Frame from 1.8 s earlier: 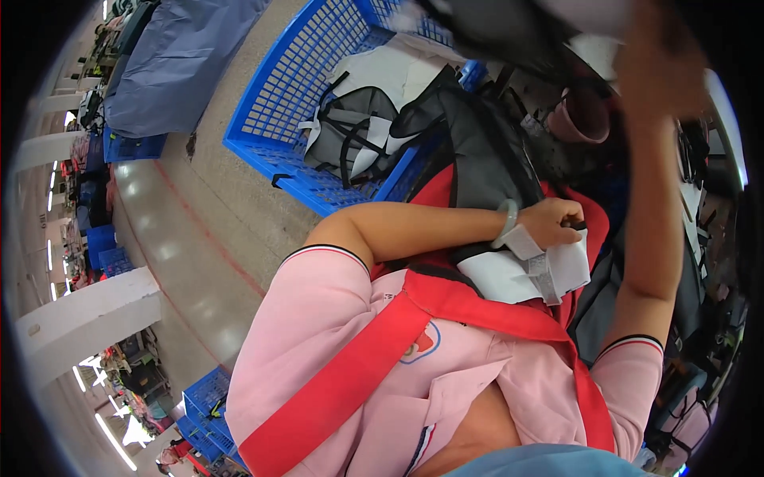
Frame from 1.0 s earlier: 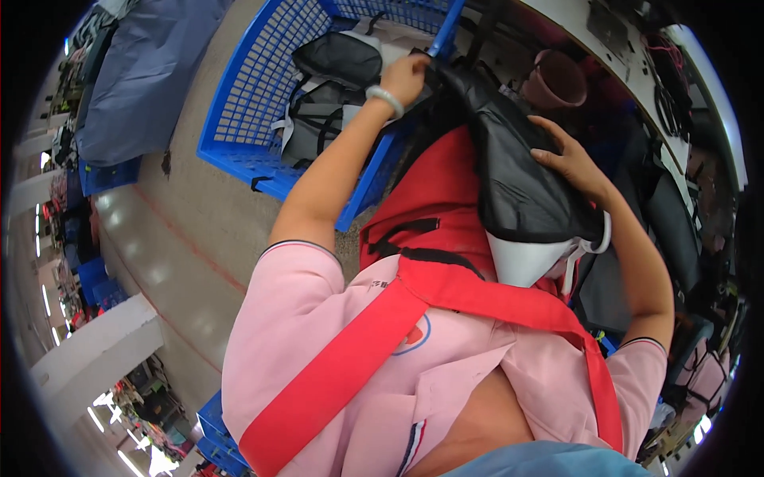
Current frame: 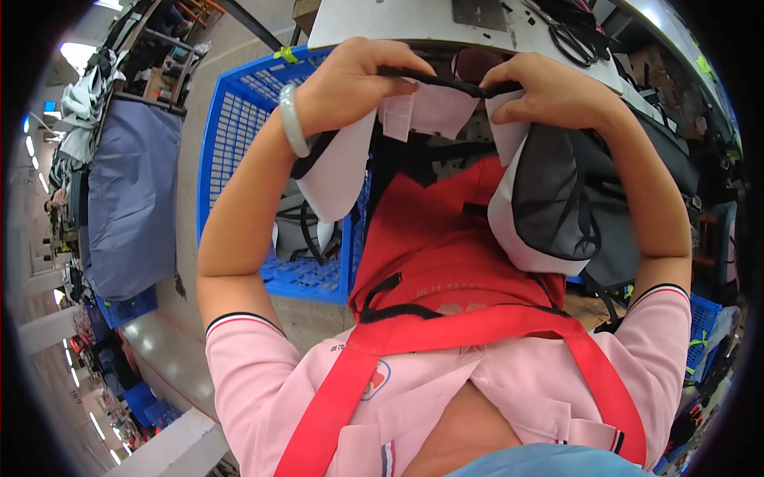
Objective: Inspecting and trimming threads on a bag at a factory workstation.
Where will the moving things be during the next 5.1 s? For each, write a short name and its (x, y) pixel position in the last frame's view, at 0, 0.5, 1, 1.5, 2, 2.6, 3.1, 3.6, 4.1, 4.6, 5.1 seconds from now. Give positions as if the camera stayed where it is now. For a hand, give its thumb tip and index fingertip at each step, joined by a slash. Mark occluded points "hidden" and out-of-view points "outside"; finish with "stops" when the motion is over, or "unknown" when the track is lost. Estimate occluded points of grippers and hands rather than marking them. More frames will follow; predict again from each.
black and grey bag panel with white lining: (543, 191) (568, 223) (550, 194) (558, 147) (549, 115) (535, 96) (553, 113) (315, 137) (348, 106) stops
black and grey bag panel with white lining: (344, 157) (405, 193) (206, 143) (410, 136) (422, 102) (427, 81) (425, 105) (389, 203) (385, 191) (395, 182) (443, 90)
left hand: (407, 88)/(427, 78) (467, 184)/(488, 158) (452, 95)/(468, 72) (491, 21)/(488, 15) outside outside (410, 21)/(411, 14) (474, 258)/(475, 240) (459, 210)/(462, 201) (406, 72)/(404, 67) outside
right hand: (505, 107)/(492, 82) (515, 167)/(508, 157) (517, 83)/(514, 74) (527, 22)/(518, 21) outside outside outside (216, 94)/(209, 74) (408, 170)/(405, 160) (444, 143)/(450, 95) (482, 20)/(467, 30)

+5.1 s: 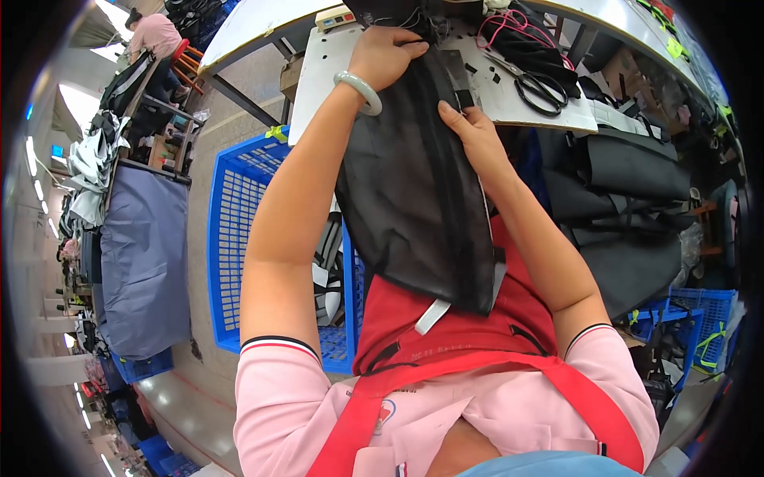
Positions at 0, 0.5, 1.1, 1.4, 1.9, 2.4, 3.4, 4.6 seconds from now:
black and grey bag panel with white lining: (415, 185) (408, 163) (391, 232) (245, 265) (302, 296) stops
pink cord: (516, 29) (516, 29) (516, 29) (516, 29) (502, 24) (520, 26) (559, 66) (555, 87)
left hand: (424, 47)/(418, 41) (429, 39)/(421, 32) (325, 200)/(324, 183) (166, 247)/(156, 239) (416, 233)/(418, 228) (494, 215)/(497, 211) (541, 105)/(537, 95) (533, 122)/(530, 123)
right hand: (443, 104)/(433, 113) (443, 97)/(437, 105) (430, 226)/(420, 210) (525, 129)/(521, 121) (527, 29)/(525, 26) (539, 12)/(541, 12) (545, 109)/(539, 80) (540, 130)/(541, 127)

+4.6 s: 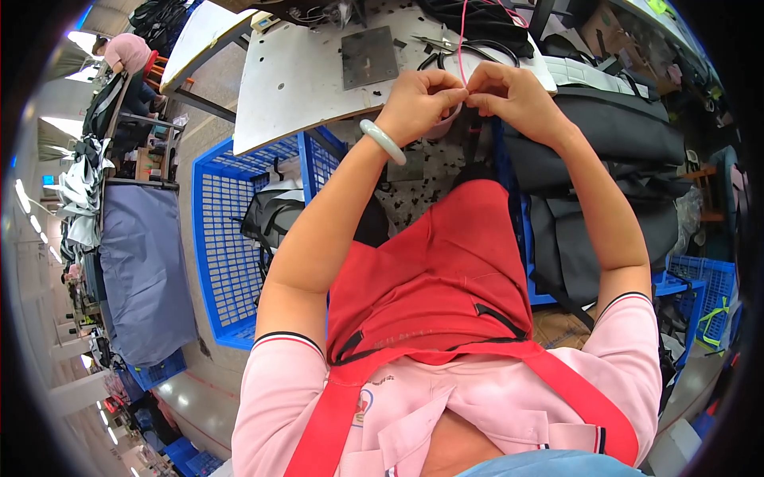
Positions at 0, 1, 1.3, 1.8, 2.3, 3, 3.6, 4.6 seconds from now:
black-handled scissors: (460, 50) (434, 59) (425, 63) (417, 124) (416, 146) (412, 171) (423, 244) (425, 240)
pink cord: (462, 48) (516, 39) (502, 28) (454, 100) (423, 134) (397, 172) (423, 243) (416, 240)
left hand: (465, 91)/(465, 92) (412, 103)/(422, 95) (423, 119)/(423, 98) (432, 129)/(445, 127) (436, 176)/(437, 151) (435, 202)/(427, 183) (442, 265)/(439, 253) (445, 265)/(439, 254)
right hand: (473, 99)/(475, 96) (541, 35)/(542, 32) (478, 81)/(482, 76) (451, 156)/(449, 154) (443, 154)/(436, 148) (429, 192)/(430, 185) (436, 252)/(437, 248) (433, 246)/(437, 244)

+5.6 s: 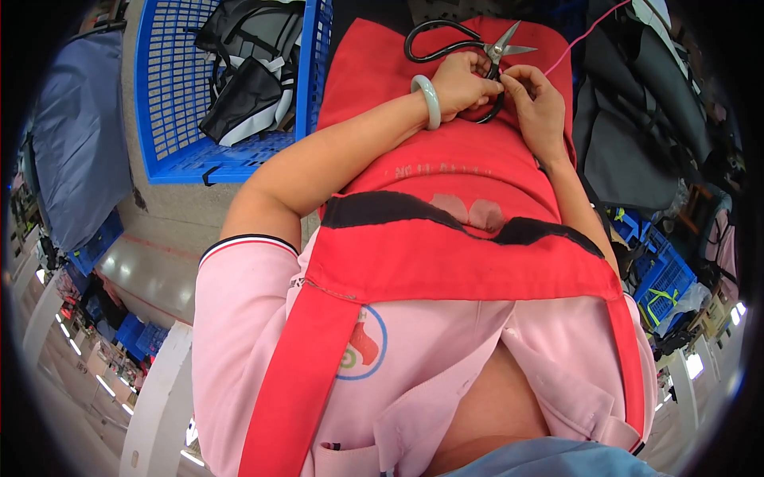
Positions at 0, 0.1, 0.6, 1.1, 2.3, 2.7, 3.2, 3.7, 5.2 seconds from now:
black-handled scissors: (491, 54) (488, 56) (491, 66) (490, 68) (471, 46) outside (644, 19) outside hidden
pink cord: (572, 44) (567, 40) (574, 51) (573, 57) (568, 69) (608, 33) hidden hidden hidden
left hand: (501, 91)/(495, 77) (500, 91)/(494, 77) (495, 85)/(493, 88) (492, 83)/(490, 90) (479, 60)/(474, 70) outside unknown
right hand: (507, 78)/(506, 75) (504, 78)/(503, 75) (502, 98)/(504, 92) (499, 101)/(501, 94) (498, 119)/(499, 107) (543, 91)/(550, 48) (671, 66)/(644, 44) (628, 25)/(646, 19) (601, 52)/(599, 44)

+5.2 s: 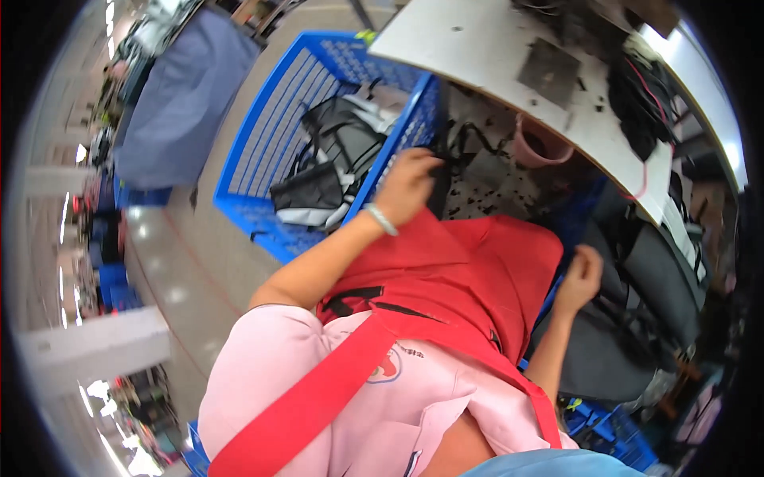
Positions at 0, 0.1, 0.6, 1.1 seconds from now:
left hand: (427, 181)/(437, 163) (331, 201)/(318, 181) (302, 241)/(290, 238) (304, 256)/(289, 259)
right hand: (582, 255)/(581, 248) (540, 264)/(538, 258) (530, 217)/(525, 212) (479, 226)/(476, 225)

